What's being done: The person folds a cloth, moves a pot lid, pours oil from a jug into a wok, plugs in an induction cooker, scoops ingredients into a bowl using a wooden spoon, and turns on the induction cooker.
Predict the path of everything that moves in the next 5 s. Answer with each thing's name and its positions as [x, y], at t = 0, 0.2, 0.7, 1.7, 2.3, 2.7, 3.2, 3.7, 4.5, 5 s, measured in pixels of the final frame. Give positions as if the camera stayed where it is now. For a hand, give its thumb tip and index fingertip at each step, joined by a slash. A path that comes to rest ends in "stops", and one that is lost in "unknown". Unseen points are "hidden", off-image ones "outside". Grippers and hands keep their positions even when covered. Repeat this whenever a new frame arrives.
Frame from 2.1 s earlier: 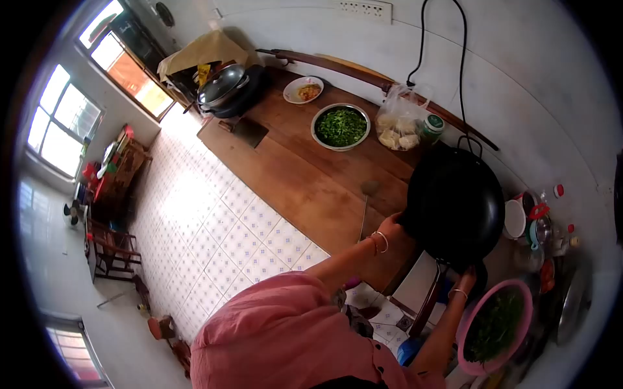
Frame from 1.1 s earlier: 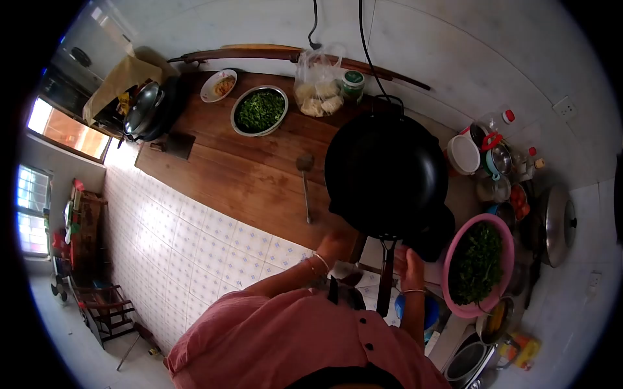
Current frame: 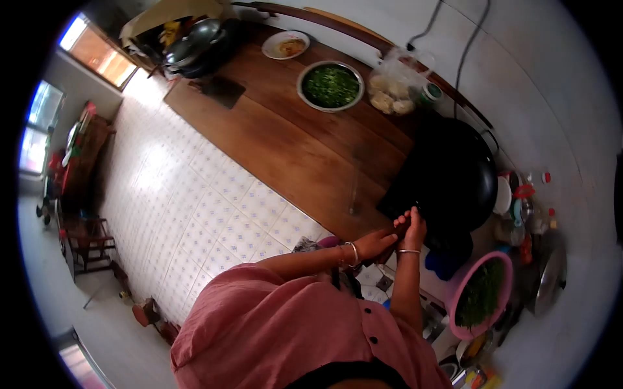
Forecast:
translucent plastic oil jug: hidden hidden [242, 144] [242, 144] [242, 144] [242, 144] [242, 144] [242, 144] [214, 185] [185, 200]
red jug cap: hidden hidden hidden hidden hidden hidden hidden hidden [207, 166] [168, 177]
left hand: [394, 236]/[392, 238] [391, 235]/[387, 229] [389, 260]/[386, 248] [187, 279]/[184, 265] [184, 271]/[186, 264] [184, 244]/[187, 238] [188, 186]/[191, 183] [225, 148]/[224, 143] [207, 187]/[207, 187] [168, 219]/[166, 207]
right hand: [415, 206]/[412, 211] [413, 205]/[408, 209] [411, 231]/[397, 227] [204, 261]/[212, 249] [190, 256]/[195, 253] [188, 227]/[193, 226] [192, 174]/[196, 175] [231, 137]/[236, 141] [203, 182]/[207, 182] [164, 210]/[168, 208]

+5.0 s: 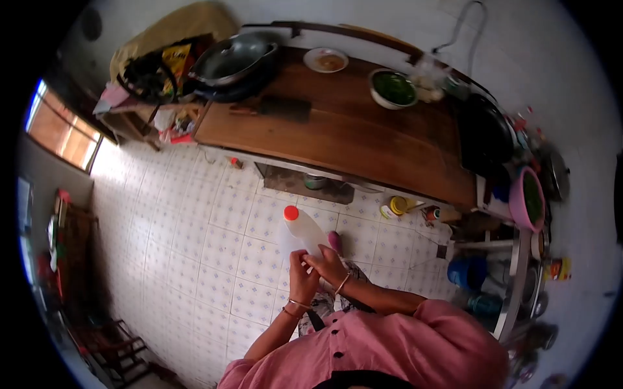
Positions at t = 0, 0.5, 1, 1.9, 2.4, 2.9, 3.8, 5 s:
translucent plastic oil jug: [305, 239] [433, 195] [476, 158] [460, 141] [464, 141] [465, 140] [464, 141] [450, 144]
red jug cap: [291, 213] [474, 166] [514, 132] [510, 115] [501, 115] [507, 114] [492, 108] [492, 108]
left hand: [316, 266]/[306, 253] [476, 245]/[472, 219] [505, 183]/[501, 160] [487, 135]/[483, 121] [491, 130]/[485, 119] [493, 130]/[486, 119] [493, 131]/[486, 119] [480, 139]/[470, 129]
right hand: [307, 257]/[306, 253] [473, 228]/[466, 221] [511, 168]/[502, 166] [511, 125]/[509, 122] [500, 116]/[503, 115] [508, 118]/[503, 108] [504, 121]/[499, 111] [484, 159]/[489, 144]

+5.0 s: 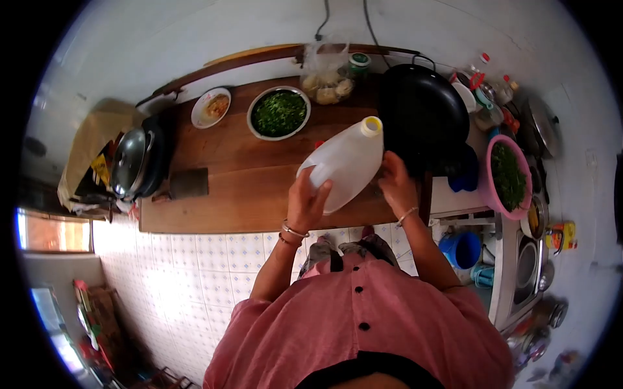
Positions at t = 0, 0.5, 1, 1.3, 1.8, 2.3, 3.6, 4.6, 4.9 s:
translucent plastic oil jug: [341, 165] [364, 142] [391, 122] [391, 119] [392, 114] [394, 112] [378, 116] [299, 165] [304, 157]
left hand: [332, 182]/[320, 169] [374, 126]/[362, 118] [420, 90]/[403, 83] [430, 85]/[412, 80] [429, 84]/[410, 78] [431, 83]/[413, 76] [378, 108]/[366, 103] [282, 177]/[274, 172] [296, 164]/[275, 143]
right hand: [383, 178]/[388, 153] [363, 170]/[370, 153] [380, 158]/[379, 141] [373, 154]/[373, 139] [378, 150]/[375, 136] [377, 148]/[375, 136] [390, 135]/[392, 127] [332, 169]/[328, 156] [329, 158]/[325, 147]

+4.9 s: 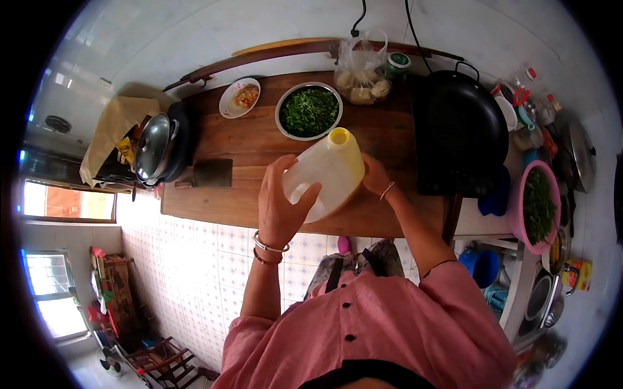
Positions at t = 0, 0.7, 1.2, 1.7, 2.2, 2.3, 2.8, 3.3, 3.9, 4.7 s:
red jug cap: hidden [354, 125] [331, 129] [331, 137] [326, 141] [331, 139] [333, 138] [323, 144] [328, 140] [335, 147]
left hand: [314, 185]/[292, 160] [307, 172]/[293, 160] [306, 172]/[290, 161] [305, 175]/[288, 163] stops
right hand: [356, 169]/[353, 157] [348, 130]/[347, 123] [337, 139]/[340, 124] [336, 152]/[339, 136] [328, 156]/[321, 124] [326, 151]/[323, 120] [320, 149]/[325, 111] [317, 157]/[324, 119] [319, 148]/[332, 117] [299, 199]/[284, 198]

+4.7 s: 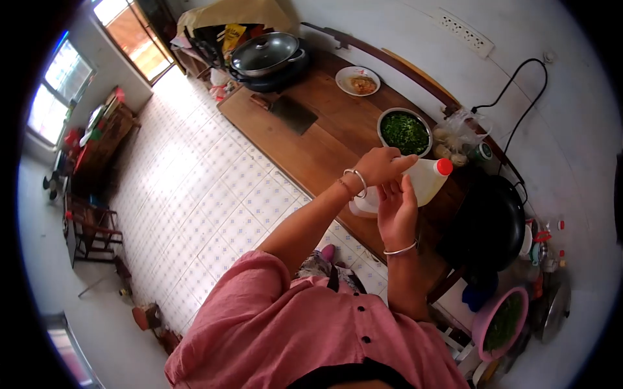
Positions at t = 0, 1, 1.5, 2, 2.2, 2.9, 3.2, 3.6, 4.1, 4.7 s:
translucent plastic oil jug: [404, 185] [234, 220] [254, 198] [284, 179] [289, 178] [287, 185] [287, 185] [287, 185] [287, 185] hidden
red jug cap: [444, 167] [227, 189] [250, 176] [283, 163] [288, 162] hidden hidden hidden hidden hidden
left hand: [411, 159]/[396, 164] [224, 220]/[226, 230] [247, 198]/[249, 203] [280, 181]/[281, 181] [285, 181]/[284, 178] [254, 178]/[260, 172] [279, 174]/[295, 160] [399, 247]/[416, 230] [479, 272]/[487, 262] [464, 149]/[470, 134]
right hand: [406, 178]/[394, 170] [220, 220]/[216, 224] [243, 195]/[242, 198] [276, 179]/[277, 180] [282, 180]/[282, 181] [247, 168]/[256, 165] [273, 167]/[295, 154] [401, 245]/[415, 227] [485, 274]/[485, 262] [466, 147]/[469, 142]

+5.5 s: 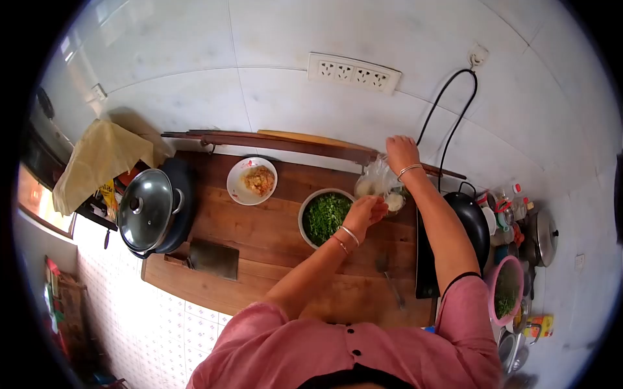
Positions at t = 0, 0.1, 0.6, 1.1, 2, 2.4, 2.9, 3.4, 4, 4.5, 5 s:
black power plug with cord: [397, 151] [394, 151] [382, 98] [382, 83] [380, 82] [380, 83] [380, 77] stops
left hand: [375, 194]/[382, 197] [370, 192]/[377, 195] [368, 147]/[379, 150] [380, 102]/[389, 106] [375, 85]/[389, 94] [373, 86]/[386, 95] [378, 73]/[389, 83] [378, 77]/[388, 85] [360, 86]/[377, 96] [407, 265]/[410, 270] [409, 285]/[409, 290]
right hand: [384, 144]/[385, 136] [391, 145]/[392, 142] [386, 116]/[384, 124] [381, 99]/[377, 109] [378, 93]/[371, 100] [377, 94]/[370, 103] [381, 76]/[376, 84] [380, 83]/[375, 91] [382, 88]/[386, 94] [468, 237]/[463, 237] [477, 299]/[471, 298]

